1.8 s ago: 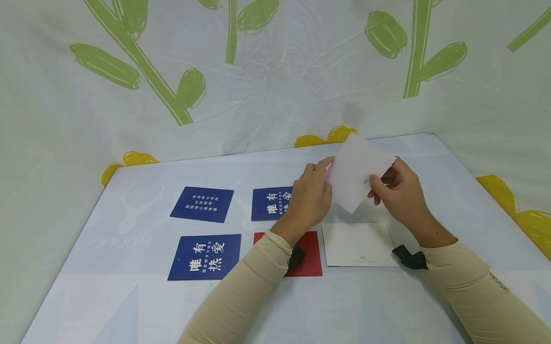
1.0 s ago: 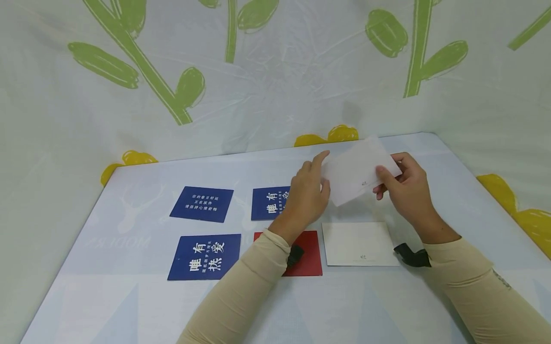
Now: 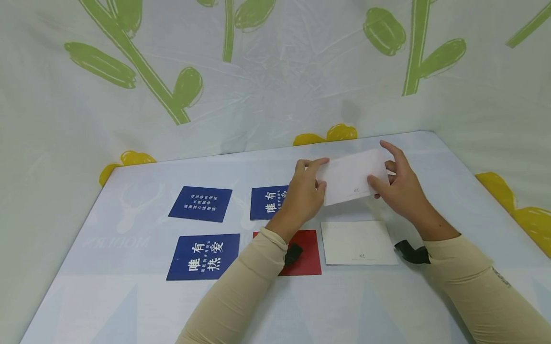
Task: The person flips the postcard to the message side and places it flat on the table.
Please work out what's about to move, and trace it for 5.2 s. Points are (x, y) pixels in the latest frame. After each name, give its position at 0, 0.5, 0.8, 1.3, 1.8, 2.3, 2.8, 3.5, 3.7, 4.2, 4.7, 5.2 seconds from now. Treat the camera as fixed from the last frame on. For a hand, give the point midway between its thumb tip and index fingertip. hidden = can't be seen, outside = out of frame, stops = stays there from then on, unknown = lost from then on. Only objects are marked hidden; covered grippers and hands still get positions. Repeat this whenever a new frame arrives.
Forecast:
pale pinkish-white postcard: (354, 177) (349, 186) (348, 192) (349, 196) (349, 196) (349, 197) (349, 199) stops
left hand: (327, 171) (327, 179) (328, 186) (328, 189) (328, 191) (328, 193) (327, 195) (328, 201) stops
right hand: (373, 159) (365, 174) (363, 181) (361, 186) (360, 188) (360, 190) (360, 192) (361, 193) (360, 193) (360, 196) (359, 198) (357, 204)

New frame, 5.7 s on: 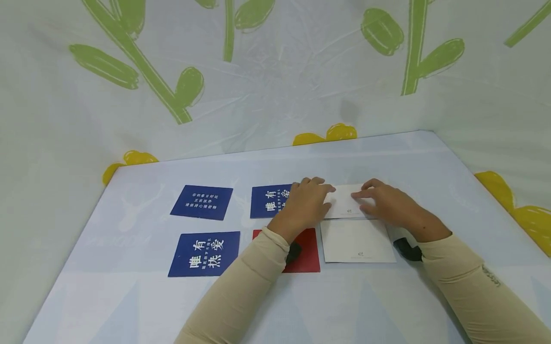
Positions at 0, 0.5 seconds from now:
left hand: (332, 197) (303, 196)

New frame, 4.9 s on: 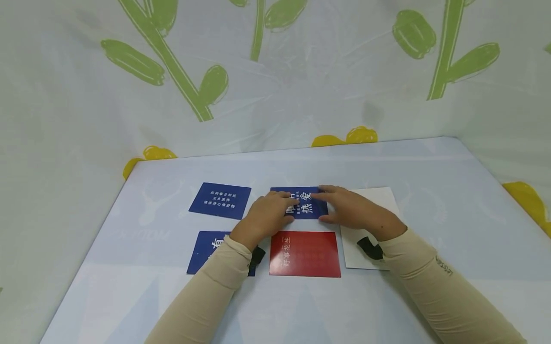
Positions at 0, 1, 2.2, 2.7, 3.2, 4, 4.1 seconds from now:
left hand: (296, 212) (294, 211) (294, 210) (294, 210) (293, 208) (282, 196) (283, 196)
right hand: (314, 211) (315, 213) (315, 214) (318, 215) (318, 211) (319, 200) (320, 199)

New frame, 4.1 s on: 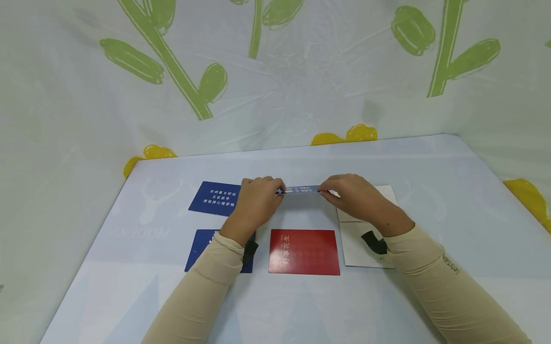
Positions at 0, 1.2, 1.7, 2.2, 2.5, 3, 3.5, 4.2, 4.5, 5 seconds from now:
blue postcard with large white characters and white back: (299, 190) (302, 188) (302, 186) (303, 189) (304, 191) (304, 189) (303, 185) (307, 184) (305, 186) (299, 175)
left hand: (282, 194) (283, 190) (284, 188) (286, 185) (292, 186) (290, 181) (286, 174) (289, 181) (290, 178) (282, 169)
right hand: (319, 196) (320, 191) (321, 189) (323, 186) (320, 182) (319, 171) (324, 164) stops

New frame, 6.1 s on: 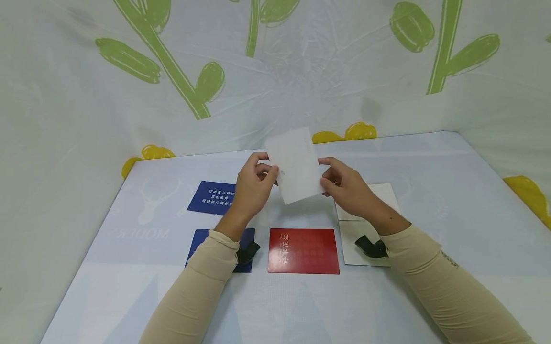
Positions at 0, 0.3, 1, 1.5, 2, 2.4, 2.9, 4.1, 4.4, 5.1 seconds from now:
blue postcard with large white characters and white back: (294, 165) (293, 170) (296, 181) (298, 180) (296, 181) (296, 184) (295, 190) (296, 197) stops
left hand: (274, 162) (267, 155) (271, 160) (269, 165) (265, 171) (269, 172) (268, 179) (270, 189) stops
right hand: (317, 172) (317, 173) (320, 174) (321, 169) (320, 170) (319, 176) (317, 182) (315, 190) (315, 193) (316, 196)

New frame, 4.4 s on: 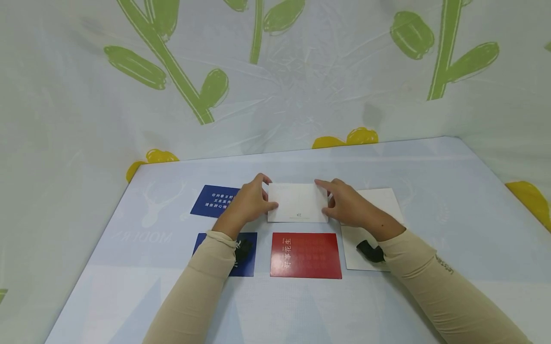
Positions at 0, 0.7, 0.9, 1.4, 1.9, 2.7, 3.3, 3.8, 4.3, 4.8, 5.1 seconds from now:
right hand: (317, 197) (318, 200) (319, 201) (319, 204) (319, 208) (319, 209) (311, 218) (307, 244) (304, 261) (305, 267) (305, 267)

